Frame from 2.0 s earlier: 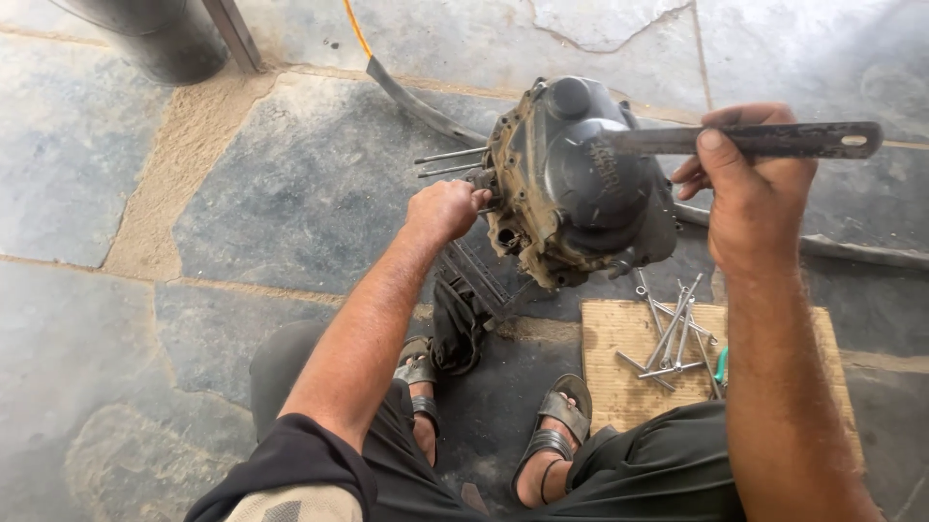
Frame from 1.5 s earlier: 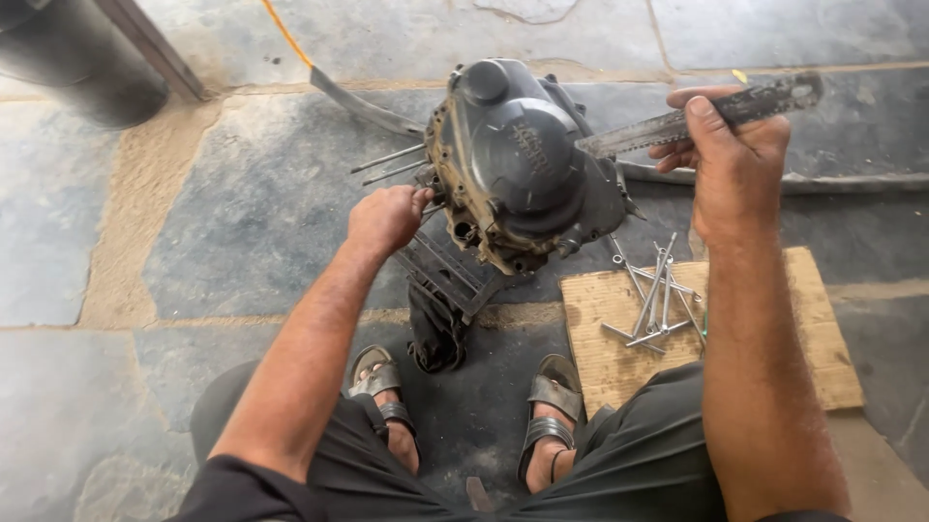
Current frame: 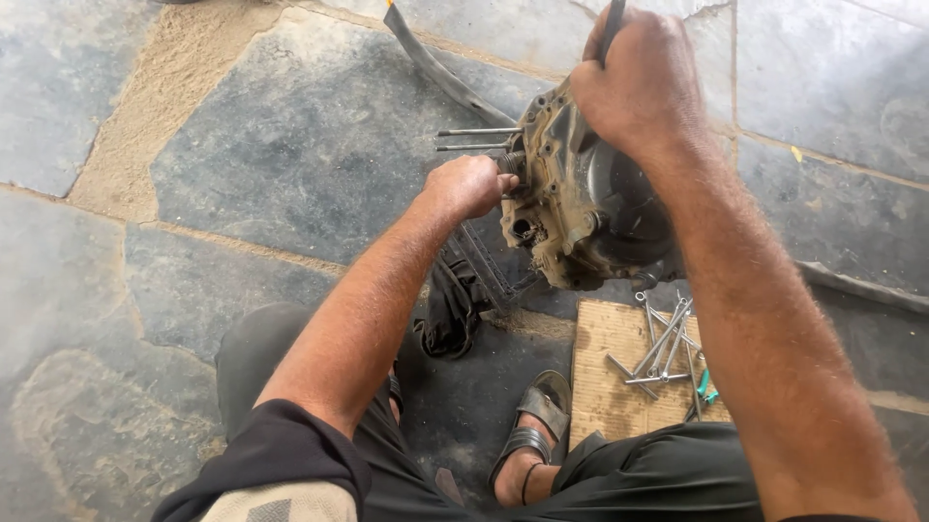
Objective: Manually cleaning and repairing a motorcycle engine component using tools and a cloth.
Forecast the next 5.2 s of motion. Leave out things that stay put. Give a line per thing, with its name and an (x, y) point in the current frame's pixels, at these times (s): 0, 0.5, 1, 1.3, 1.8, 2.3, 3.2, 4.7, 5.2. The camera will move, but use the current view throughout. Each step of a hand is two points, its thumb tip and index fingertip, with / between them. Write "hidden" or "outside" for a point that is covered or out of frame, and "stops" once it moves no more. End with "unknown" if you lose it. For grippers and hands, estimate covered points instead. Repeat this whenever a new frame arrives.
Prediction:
flat metal scraper blade: (604, 51) (579, 112) (570, 135) (577, 117) (581, 102) (584, 106) (554, 115) (544, 144) (517, 144)
right hand: (593, 70)/(590, 65) (578, 133)/(573, 136) (573, 159)/(572, 159) (577, 147)/(577, 155) (580, 115)/(573, 114) (578, 118)/(570, 108) (560, 123)/(549, 115) (546, 159)/(559, 166) (527, 160)/(532, 159)

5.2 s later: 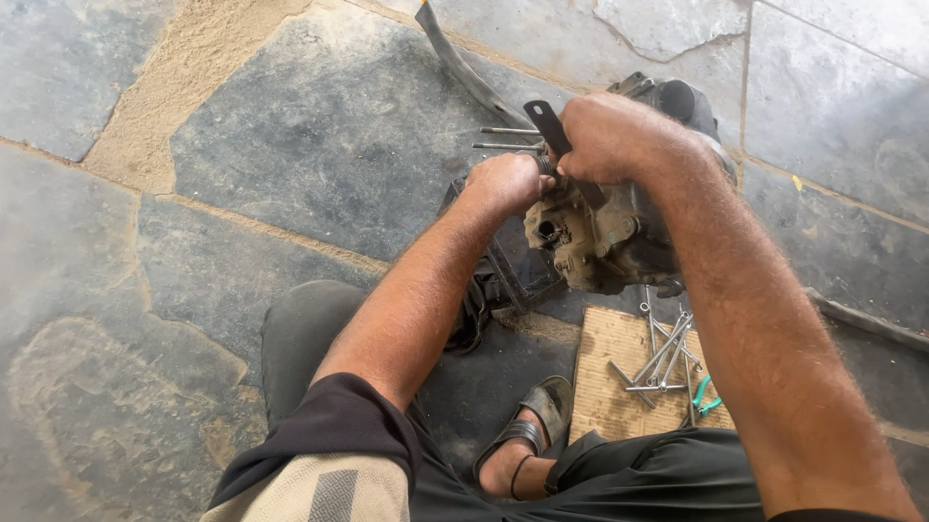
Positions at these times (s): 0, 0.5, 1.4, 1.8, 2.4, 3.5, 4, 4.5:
flat metal scraper blade: (565, 152) (568, 170) (721, 338) (668, 325) (677, 334) (656, 339) (651, 338) (703, 354)
motorcycle engine with dark cover: (629, 188) (629, 198) (647, 194) (639, 196) (632, 200) (625, 226) (625, 217) (614, 214)
left hand: (552, 186)/(528, 188) (551, 188)/(531, 187) (550, 185)/(514, 196) (548, 178)/(514, 191) (543, 179)/(510, 190) (545, 179)/(515, 192) (546, 175)/(518, 187) (544, 169)/(516, 184)
right hand: (574, 168)/(578, 168) (568, 188)/(580, 189) (729, 325)/(730, 318) (676, 319)/(674, 309) (676, 325)/(680, 313) (648, 335)/(653, 326) (634, 320)/(644, 315) (695, 347)/(703, 341)

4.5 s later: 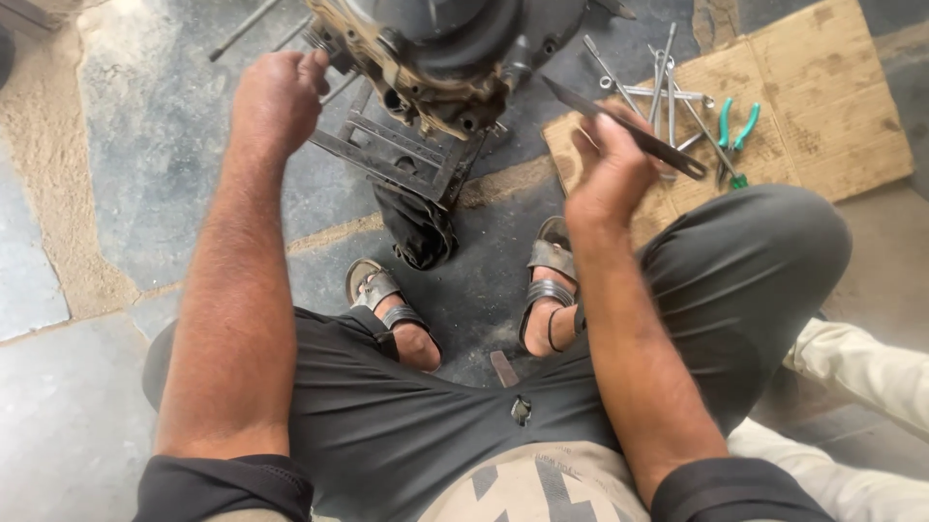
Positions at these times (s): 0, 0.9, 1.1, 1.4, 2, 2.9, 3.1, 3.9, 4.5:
flat metal scraper blade: (624, 126) (672, 89) (677, 77) (690, 79) (667, 52) (643, 75) (612, 68) (653, 72) (578, 128)
motorcycle engine with dark cover: (443, 32) (429, 4) outside outside outside outside outside outside (461, 13)
left hand: (319, 58)/(319, 94) (328, 32)/(327, 75) (329, 29)/(328, 74) (329, 31)/(328, 74) (332, 24)/(331, 71) (338, 20)/(337, 68) (338, 26)/(337, 67) (333, 48)/(330, 82) (345, 54)/(333, 78)
right hand: (610, 125)/(617, 110) (648, 77)/(651, 65) (625, 70)/(634, 57) (652, 70)/(663, 59) (669, 32)/(653, 34) (624, 53)/(613, 55) (634, 47)/(620, 50) (617, 61)/(610, 67) (539, 95)/(556, 107)

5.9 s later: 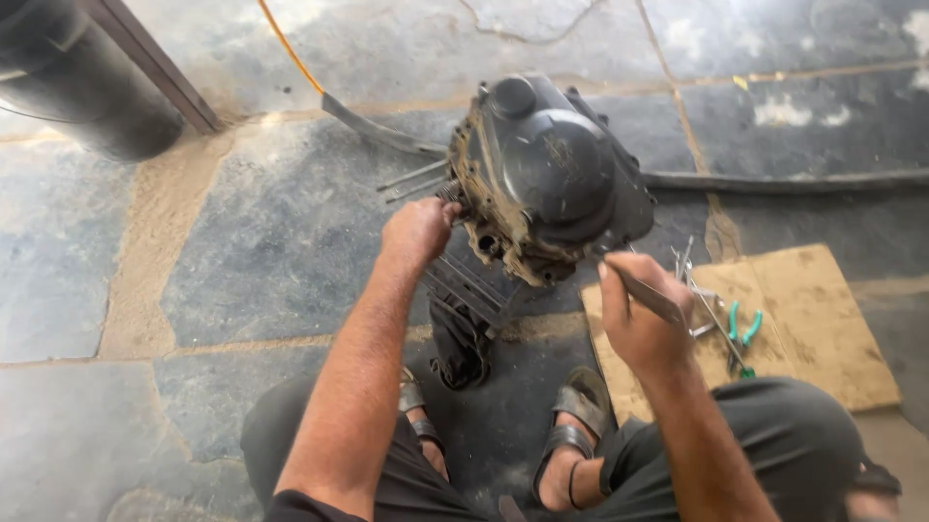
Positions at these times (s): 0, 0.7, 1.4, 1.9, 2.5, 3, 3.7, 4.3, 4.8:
flat metal scraper blade: (640, 289) (598, 302) (572, 362) (727, 297) (701, 299) (628, 298) (698, 302) (629, 328) (606, 324)
motorcycle engine with dark cover: (549, 174) (537, 177) (542, 178) (537, 186) (545, 156) (527, 155) (517, 160) (527, 188) (543, 229)
left hand: (459, 209)/(439, 227) (450, 208)/(432, 227) (454, 212)/(433, 233) (466, 199)/(456, 223) (471, 193)/(461, 217) (467, 198)/(461, 222) (461, 203)/(458, 223) (462, 207)/(457, 227) (465, 213)/(455, 233)
right hand: (603, 267)/(606, 262) (570, 272)/(571, 260) (543, 323)/(538, 310) (719, 285)/(700, 266) (682, 287)/(681, 271) (593, 328)/(649, 267) (685, 291)/(675, 278) (634, 324)/(626, 306) (602, 330)/(608, 296)

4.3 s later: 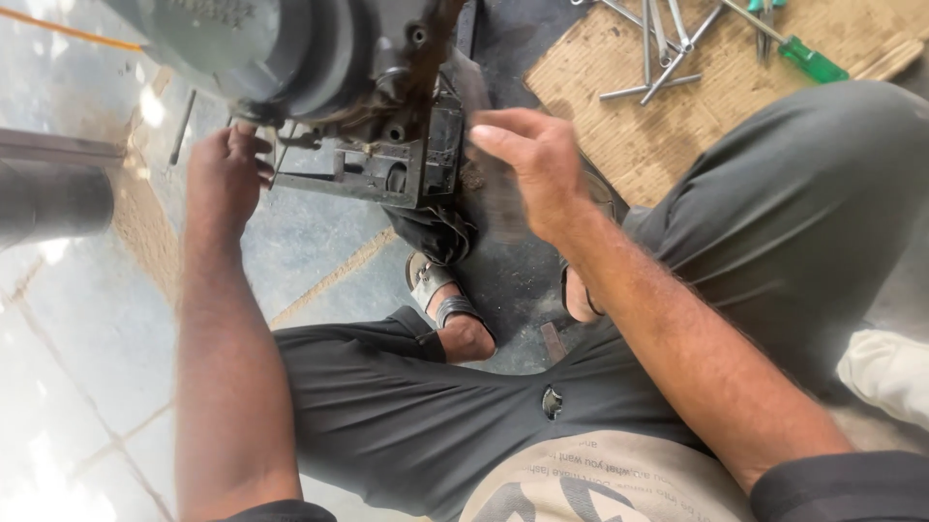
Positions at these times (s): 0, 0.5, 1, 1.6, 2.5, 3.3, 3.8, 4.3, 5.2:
flat metal scraper blade: (488, 145) (457, 157) (461, 164) (433, 182) (396, 168) (388, 167) (387, 177) (376, 170) (400, 173)
motorcycle engine with dark cover: (298, 41) (350, 80) (370, 85) (390, 84) (376, 79) (367, 75) (362, 69) (335, 69) (317, 23)
left hand: (238, 120)/(264, 143) (245, 126)/(266, 151) (252, 130)/(271, 157) (265, 142)/(273, 144) (273, 145)/(274, 165) (276, 144)/(277, 161) (273, 141)/(273, 160) (258, 145)/(264, 165) (254, 130)/(268, 151)
right hand: (483, 140)/(478, 118) (458, 168)/(439, 125) (458, 169)/(445, 130) (433, 202)/(429, 155) (408, 185)/(402, 156) (401, 182)/(398, 156) (408, 203)/(402, 171) (391, 190)/(380, 153) (401, 195)/(392, 102)

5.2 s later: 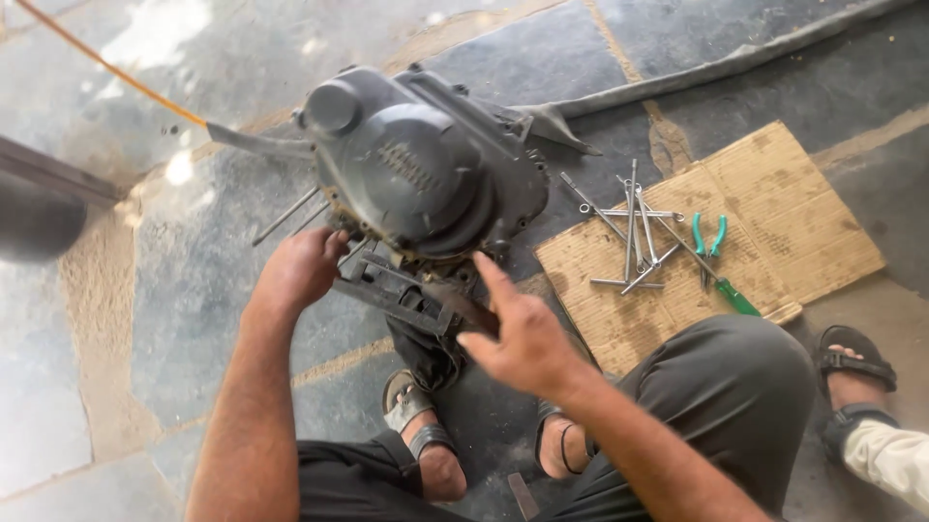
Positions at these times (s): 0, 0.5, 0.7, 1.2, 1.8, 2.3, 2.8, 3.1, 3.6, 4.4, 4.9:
flat metal scraper blade: (476, 315) (481, 289) (484, 297) (465, 294) (495, 313) (498, 322) (474, 318) (473, 322) (465, 318) (470, 322) (483, 318)
motorcycle engine with dark cover: (424, 167) (389, 185) (391, 192) (405, 203) (455, 193) (414, 192) (385, 200) (380, 194) (395, 187) (417, 174) (417, 179)
left hand: (342, 233)/(341, 249) (332, 239)/(334, 256) (332, 243)/(333, 264) (338, 243)/(342, 266) (338, 203)/(323, 220) (336, 145)/(329, 114) (349, 151)/(297, 112) (326, 144)/(301, 119) (307, 150)/(290, 120) (347, 180)/(286, 124) (426, 250)/(303, 151)
right hand: (472, 333)/(484, 256) (481, 295)/(491, 233) (483, 289)/(486, 243) (476, 308)/(473, 254) (492, 320)/(493, 279) (493, 322)/(496, 277) (481, 325)/(473, 267) (474, 319)/(469, 284) (472, 326)/(466, 297) (474, 341)/(479, 300) (477, 341)/(476, 301)

